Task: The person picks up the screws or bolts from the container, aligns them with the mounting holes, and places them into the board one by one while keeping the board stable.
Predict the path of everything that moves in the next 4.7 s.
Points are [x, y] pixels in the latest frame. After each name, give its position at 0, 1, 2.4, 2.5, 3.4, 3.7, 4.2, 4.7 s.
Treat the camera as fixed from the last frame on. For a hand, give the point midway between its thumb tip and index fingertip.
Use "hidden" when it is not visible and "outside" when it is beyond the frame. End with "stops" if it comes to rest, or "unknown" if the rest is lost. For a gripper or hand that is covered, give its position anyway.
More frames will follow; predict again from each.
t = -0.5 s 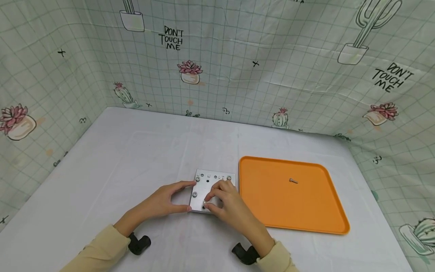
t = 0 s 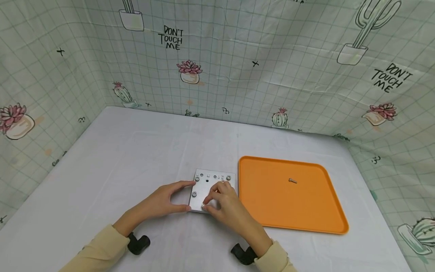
silver socket-head bolt: [292, 181] [292, 181] hidden hidden hidden hidden [268, 173] [240, 171]
right hand: [206, 206] [223, 191] [290, 175] [290, 177] [290, 180] [288, 180] [270, 172] [242, 170]

